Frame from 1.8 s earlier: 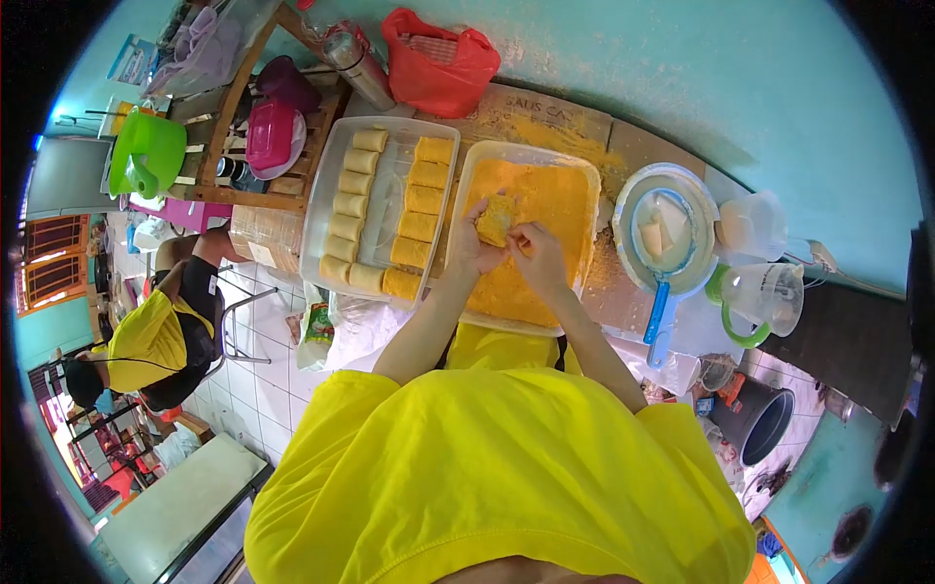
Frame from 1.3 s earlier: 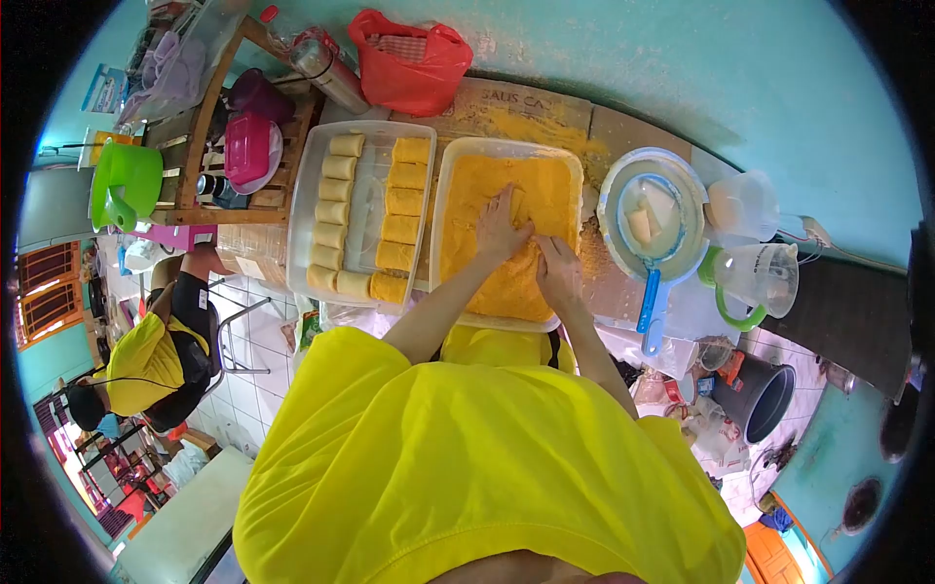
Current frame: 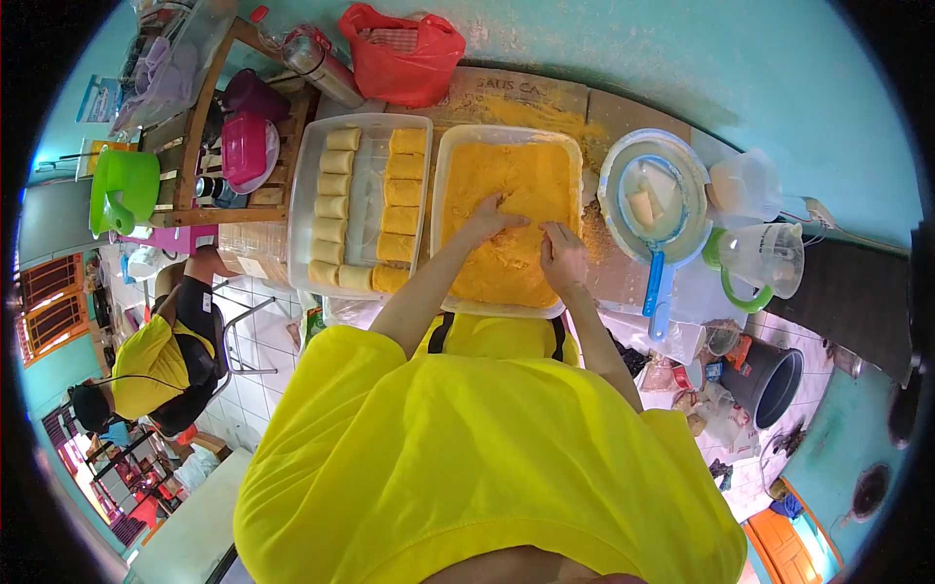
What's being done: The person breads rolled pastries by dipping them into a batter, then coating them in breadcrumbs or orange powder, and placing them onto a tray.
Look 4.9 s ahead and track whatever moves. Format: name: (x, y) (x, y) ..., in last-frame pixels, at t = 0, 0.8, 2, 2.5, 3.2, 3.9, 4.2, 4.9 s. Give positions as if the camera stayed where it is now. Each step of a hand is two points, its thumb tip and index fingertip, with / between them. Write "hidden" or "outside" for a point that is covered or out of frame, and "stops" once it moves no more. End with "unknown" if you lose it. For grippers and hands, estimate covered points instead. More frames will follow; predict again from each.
breaded pastry roll: (514, 209) (518, 205) (358, 149) (375, 137) hidden hidden (372, 143) (372, 143)
plain pastry roll: (343, 139) (343, 139) (343, 139) (343, 139) (341, 153) (341, 131) (488, 118) (665, 199)
plain pastry roll: (336, 161) (336, 161) (336, 161) (336, 161) (330, 176) (342, 167) (394, 160) (624, 188)
left hand: (528, 222)/(514, 195) (519, 226)/(519, 192) (357, 144)/(339, 138) (371, 137)/(358, 127) (321, 165)/(305, 157) (339, 169)/(325, 162) (393, 159)/(375, 145) (599, 203)/(604, 179)
right hand: (548, 239)/(545, 227) (546, 242)/(543, 229) (541, 236)/(534, 230) (460, 173)/(450, 162) (332, 145)/(324, 144) (343, 133)/(334, 128) (490, 124)/(498, 107) (664, 199)/(663, 182)

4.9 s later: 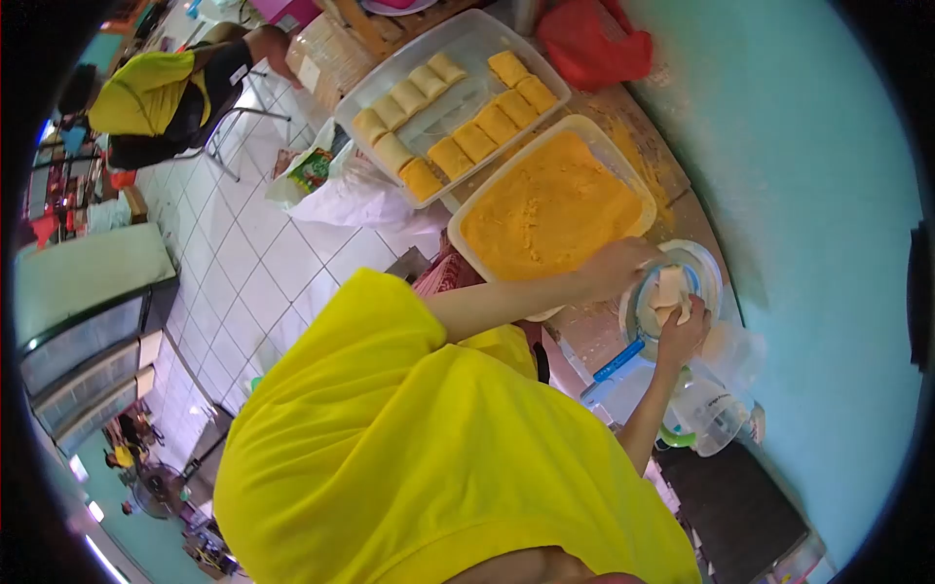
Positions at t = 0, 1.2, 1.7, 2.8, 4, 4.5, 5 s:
pink plastic sieve: hidden hidden hidden (309, 210) (607, 169) (596, 178) (587, 204)
left hand: (646, 269)/(667, 257) (435, 183)/(443, 176) (430, 172)/(436, 168) (304, 292)/(315, 304) (568, 202)/(571, 175) (543, 252)/(526, 188) (568, 237)/(569, 193)
right hand: (683, 309)/(693, 297) (407, 163)/(408, 147) (415, 170)/(411, 152) (389, 233)/(398, 255) (627, 234)/(639, 237) (602, 243)/(614, 243) (605, 245)/(606, 247)

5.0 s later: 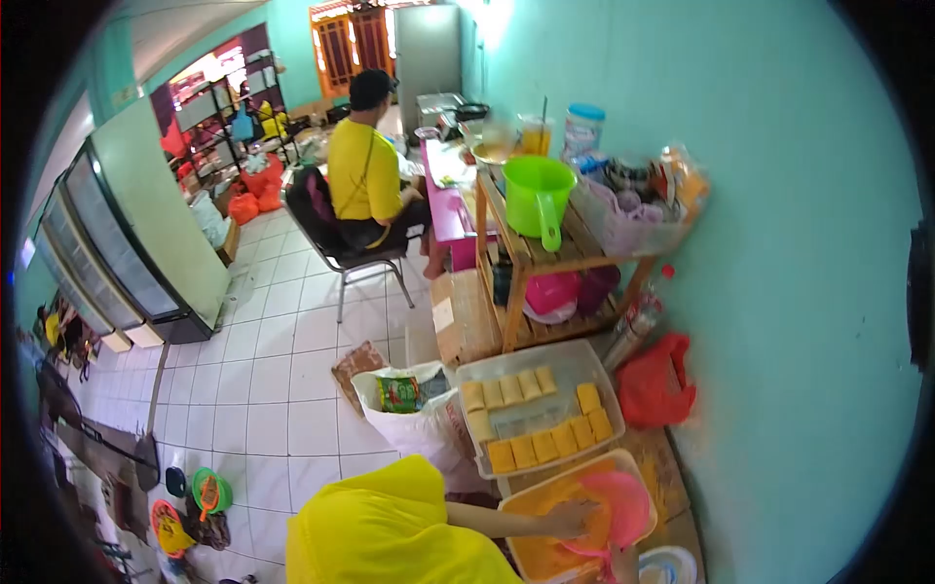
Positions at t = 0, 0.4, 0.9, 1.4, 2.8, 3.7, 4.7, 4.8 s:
left hand: (585, 533)/(598, 503) (543, 507)/(533, 475) (550, 565)/(559, 517) (575, 524)/(560, 493) (578, 522)/(572, 505) (596, 526)/(588, 522) (599, 508)/(614, 503) (595, 508)/(609, 506)
right hand: (609, 544)/(608, 546) (611, 538)/(620, 535) (628, 543)/(638, 537) (624, 536)/(627, 534) (619, 539)/(624, 542) (615, 543)/(619, 547) (629, 545)/(633, 538) (631, 551)/(638, 543)

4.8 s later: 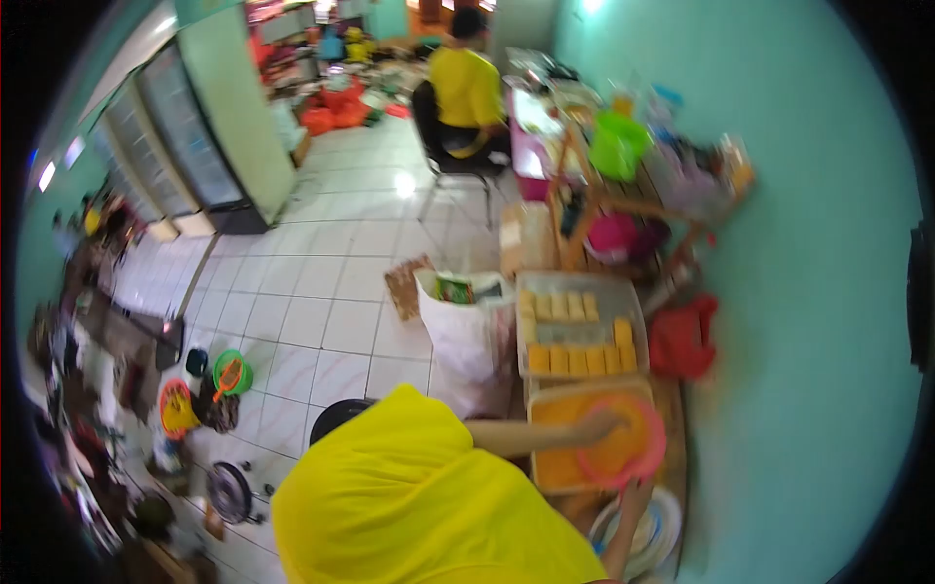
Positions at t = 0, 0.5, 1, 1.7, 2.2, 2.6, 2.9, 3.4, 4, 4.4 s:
pink plastic sieve: (619, 439) (615, 443) (617, 439) (622, 436) (617, 435) (614, 435) (587, 436) (583, 441) (591, 439) (591, 439)
left hand: (611, 426)/(623, 428) (566, 327)/(563, 329) (537, 341)/(544, 344) (523, 332)/(538, 341) (569, 340)/(584, 339) (587, 415)/(591, 413) (578, 398)/(581, 390) (565, 412)/(569, 410) (576, 416)/(577, 419) (577, 416)/(578, 420)
right hand: (634, 477)/(641, 472) (623, 481)/(620, 494) (621, 475)/(617, 490) (616, 473)/(608, 486) (615, 475)/(607, 489) (602, 482)/(595, 491) (587, 541)/(591, 556) (604, 552)/(605, 558) (590, 561)/(599, 558) (589, 554)/(598, 555)

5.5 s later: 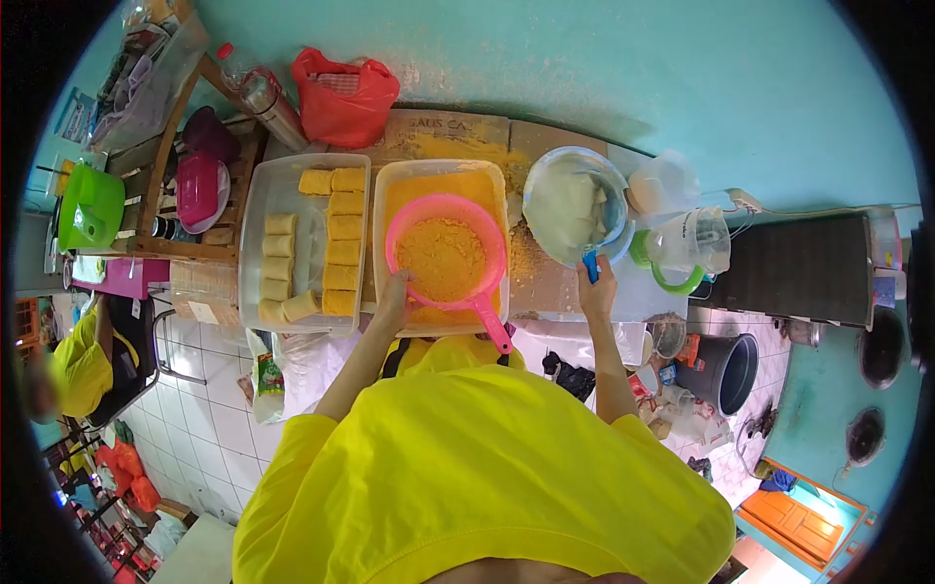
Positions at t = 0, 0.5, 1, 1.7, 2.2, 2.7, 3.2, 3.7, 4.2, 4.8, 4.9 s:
pink plastic sieve: (446, 251) (446, 252) (446, 252) (432, 251) (442, 255) (444, 244) (433, 247) (442, 265) (436, 269) (430, 265) (408, 261)
left hand: (413, 273)/(417, 265) (413, 274)/(418, 266) (415, 276)/(419, 265) (394, 275)/(398, 264) (393, 270)/(397, 268) (396, 273)/(387, 260) (394, 284)/(379, 273) (417, 312)/(413, 302) (401, 308)/(396, 299) (399, 309)/(386, 295) (391, 308)/(388, 299)
right hand: (580, 265)/(590, 261) (578, 254)/(580, 259) (597, 276)/(606, 254) (604, 269)/(609, 266) (591, 287)/(594, 276) (588, 287)/(590, 272) (596, 279)/(599, 266) (612, 273)/(616, 262) (615, 275)/(621, 263) (626, 264)/(630, 260) (632, 265)/(633, 260)

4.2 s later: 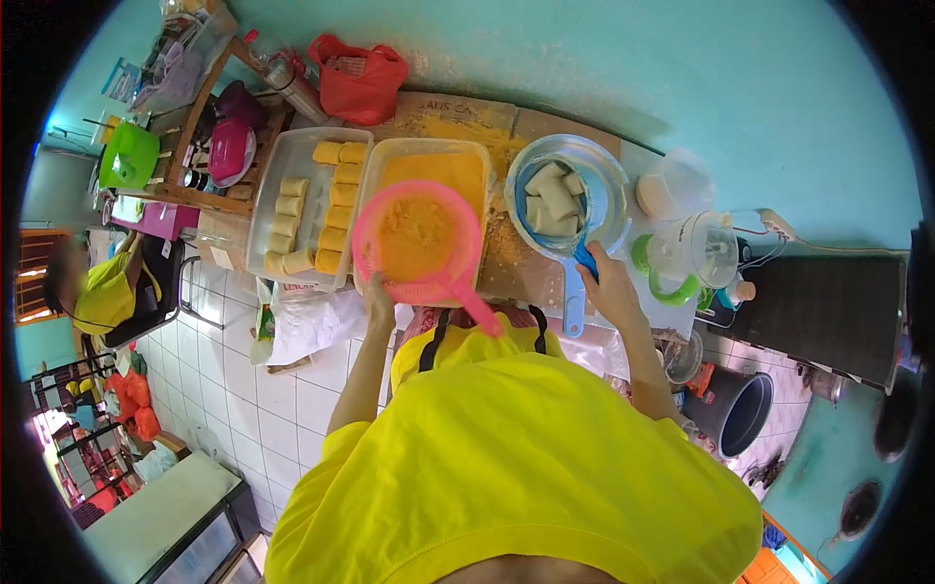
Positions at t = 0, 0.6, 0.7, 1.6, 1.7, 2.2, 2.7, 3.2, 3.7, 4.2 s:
pink plastic sieve: (416, 241) (413, 237) (387, 230) (396, 249) (387, 256) (380, 272) (394, 253) (396, 241) (397, 244) (408, 256)
blue plastic strainer: (557, 200) (562, 198) (560, 197) (491, 151) (468, 147) (434, 176) (476, 137) (595, 200) (573, 208) (573, 208)
left hand: (376, 273)/(376, 264) (375, 274)/(369, 260) (364, 270)/(366, 263) (360, 286)/(361, 280) (356, 293)/(359, 287) (352, 314)/(355, 299) (371, 295)/(371, 282) (373, 284)/(374, 274) (359, 283)/(370, 275) (367, 279)/(375, 282)
right hand: (583, 267)/(591, 255) (592, 255)/(598, 251) (594, 255)/(598, 250) (546, 227)/(533, 205) (536, 221)/(519, 202) (505, 231)/(488, 220) (520, 218)/(521, 205) (600, 263)/(600, 251) (587, 176)/(595, 164) (429, 121)/(412, 112)

